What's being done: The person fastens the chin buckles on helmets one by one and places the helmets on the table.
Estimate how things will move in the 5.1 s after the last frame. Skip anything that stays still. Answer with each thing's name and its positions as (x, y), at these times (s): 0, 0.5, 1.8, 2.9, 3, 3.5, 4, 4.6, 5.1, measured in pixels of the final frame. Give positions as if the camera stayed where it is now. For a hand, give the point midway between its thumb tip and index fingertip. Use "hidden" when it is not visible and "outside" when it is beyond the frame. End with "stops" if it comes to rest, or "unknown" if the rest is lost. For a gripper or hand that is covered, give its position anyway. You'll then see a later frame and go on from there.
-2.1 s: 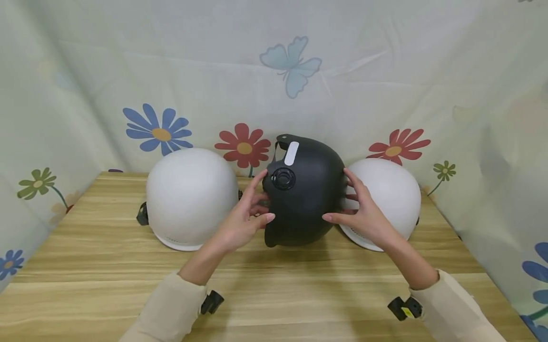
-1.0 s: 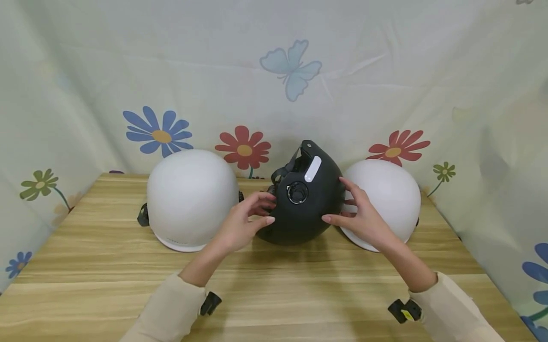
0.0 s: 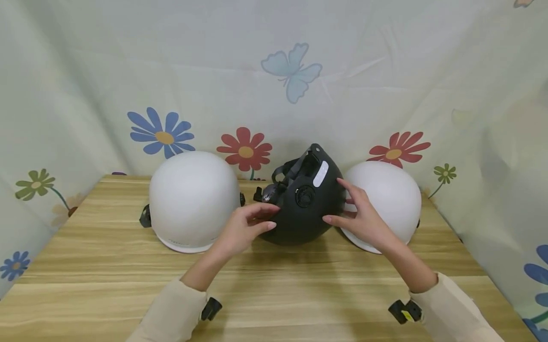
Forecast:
black helmet: (304, 198) (296, 198) (289, 191) (291, 191) (291, 191) (292, 193) (291, 200) (289, 204) (290, 209)
left hand: (272, 215) (271, 221) (267, 225) (281, 233) (278, 231) (249, 206) (237, 196) (239, 200) (236, 196)
right hand: (325, 197) (325, 202) (327, 201) (320, 214) (321, 213) (325, 213) (329, 211) stops

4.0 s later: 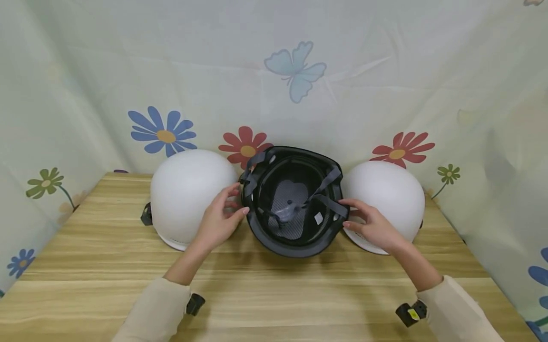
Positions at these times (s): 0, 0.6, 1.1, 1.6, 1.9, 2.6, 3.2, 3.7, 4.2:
left hand: (240, 196) (242, 200) (240, 196) (238, 192) (237, 194) (234, 202) (227, 194) (232, 193) (239, 194)

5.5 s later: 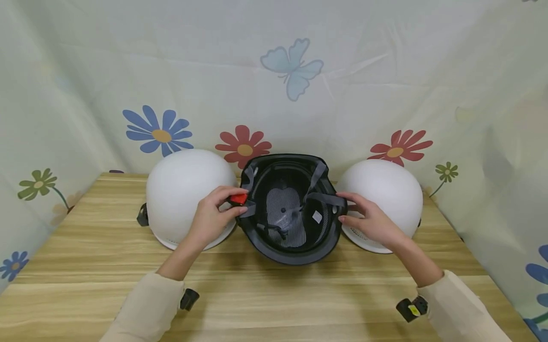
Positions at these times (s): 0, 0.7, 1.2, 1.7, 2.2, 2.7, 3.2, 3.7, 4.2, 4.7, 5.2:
left hand: (242, 199) (242, 199) (245, 199) (252, 203) (253, 205) (253, 206) (250, 205) (251, 201) (256, 199) (269, 205) (273, 206)
right hand: (330, 205) (329, 199) (302, 217) (283, 224) (276, 228) (280, 231) (295, 224) (310, 209) (312, 204) (303, 202) (295, 209)

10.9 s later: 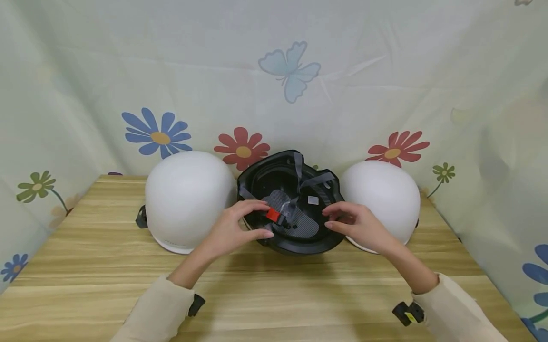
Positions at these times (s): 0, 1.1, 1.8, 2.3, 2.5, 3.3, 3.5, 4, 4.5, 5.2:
black helmet: (291, 202) (294, 208) (294, 209) (287, 204) (283, 201) (280, 204) (281, 204) (280, 201) (290, 196) (299, 198)
left hand: (265, 220) (242, 209) (242, 204) (257, 204) (275, 216) (294, 248) (292, 248) (288, 239) (285, 215) (264, 204)
right hand: (318, 218) (337, 207) (336, 209) (328, 209) (325, 208) (324, 210) (324, 210) (329, 205) (334, 206) (335, 211)

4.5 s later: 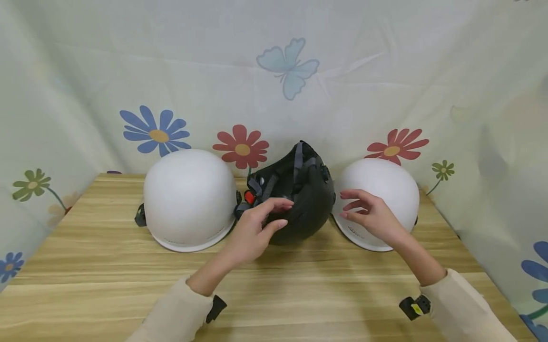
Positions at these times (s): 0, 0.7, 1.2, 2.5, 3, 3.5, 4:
black helmet: (289, 194) (298, 196) (290, 193) (290, 198) (286, 200) (282, 201) (282, 203)
left hand: (284, 213) (263, 202) (255, 198) (250, 203) (249, 204) (247, 206) (249, 209)
right hand: (334, 204) (334, 209) (330, 214) (328, 208) (325, 209) (320, 207) (320, 206)

